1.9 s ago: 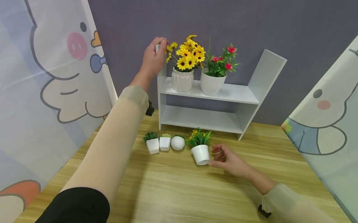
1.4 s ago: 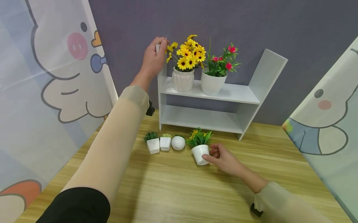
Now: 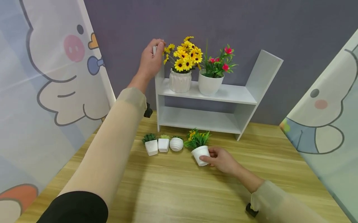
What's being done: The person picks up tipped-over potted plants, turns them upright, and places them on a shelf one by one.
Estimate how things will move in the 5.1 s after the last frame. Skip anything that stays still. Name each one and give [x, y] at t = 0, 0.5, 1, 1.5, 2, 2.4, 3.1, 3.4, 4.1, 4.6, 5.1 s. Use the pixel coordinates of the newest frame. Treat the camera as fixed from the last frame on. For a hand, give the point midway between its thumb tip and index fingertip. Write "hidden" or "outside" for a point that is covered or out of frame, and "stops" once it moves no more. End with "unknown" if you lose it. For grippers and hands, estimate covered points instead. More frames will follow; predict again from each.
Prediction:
yellow flowering plant in a smooth white pot: [200, 150] [205, 150] [207, 149] [208, 148] [208, 147] [208, 146] [207, 144] [208, 144] [214, 136] [228, 113] [239, 96]
right hand: [203, 159] [208, 160] [211, 159] [212, 159] [211, 155] [208, 155] [204, 151] [205, 152] [212, 143] [227, 122] [238, 108]

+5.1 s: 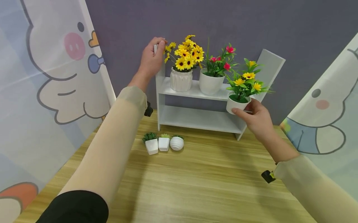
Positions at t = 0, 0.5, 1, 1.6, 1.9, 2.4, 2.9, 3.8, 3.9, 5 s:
yellow flowering plant in a smooth white pot: [240, 95] [245, 90] [244, 85] [245, 83] [244, 82] stops
right hand: [239, 108] [245, 102] [245, 92] [245, 89] [245, 88] [243, 89] [250, 92] [211, 137] [206, 142] [180, 149]

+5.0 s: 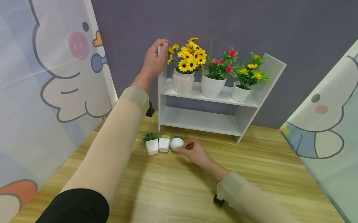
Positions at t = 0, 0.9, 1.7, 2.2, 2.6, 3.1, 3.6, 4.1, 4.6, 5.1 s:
green succulent in a round ribbed white pot: [177, 144] [178, 144] [180, 144] [181, 143] [182, 144] [183, 145] [182, 145] [192, 136] [210, 128] [227, 125]
right hand: [180, 149] [177, 145] [180, 148] [182, 149] [183, 149] [184, 150] [182, 150] [192, 140] [211, 131] [229, 129]

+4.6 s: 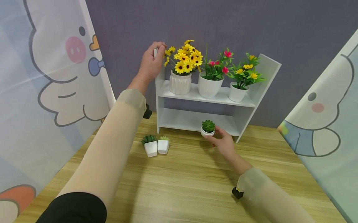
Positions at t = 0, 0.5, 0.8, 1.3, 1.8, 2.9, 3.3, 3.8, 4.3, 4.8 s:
green succulent in a round ribbed white pot: [208, 129] [225, 126] [228, 126] stops
right hand: [209, 132] [227, 129] [231, 129] [233, 128] [233, 127] [222, 143] [195, 154] [179, 153] [167, 152] [164, 148]

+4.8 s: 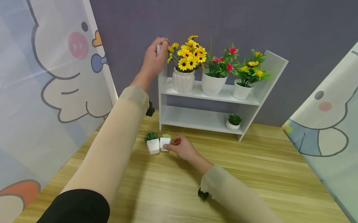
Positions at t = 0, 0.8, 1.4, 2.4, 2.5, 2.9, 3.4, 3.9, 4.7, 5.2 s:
light green succulent in a square white pot: [166, 142] [167, 143] [168, 142] [170, 142] [170, 142] [171, 143] [172, 143] [172, 143] [173, 143] [176, 141]
right hand: [166, 146] [168, 145] [171, 143] [168, 145] [168, 145] [170, 146] [173, 147] [174, 148] [173, 148] [176, 144]

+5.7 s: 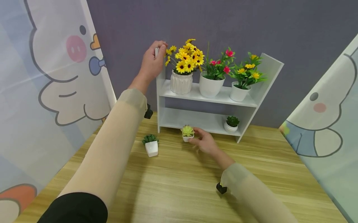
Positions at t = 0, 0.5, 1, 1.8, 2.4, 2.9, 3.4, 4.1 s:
light green succulent in a square white pot: [188, 133] [200, 126] [203, 122] stops
right hand: [189, 135] [203, 126] [206, 123] [206, 122] [211, 127] [208, 144] [181, 156] [152, 152]

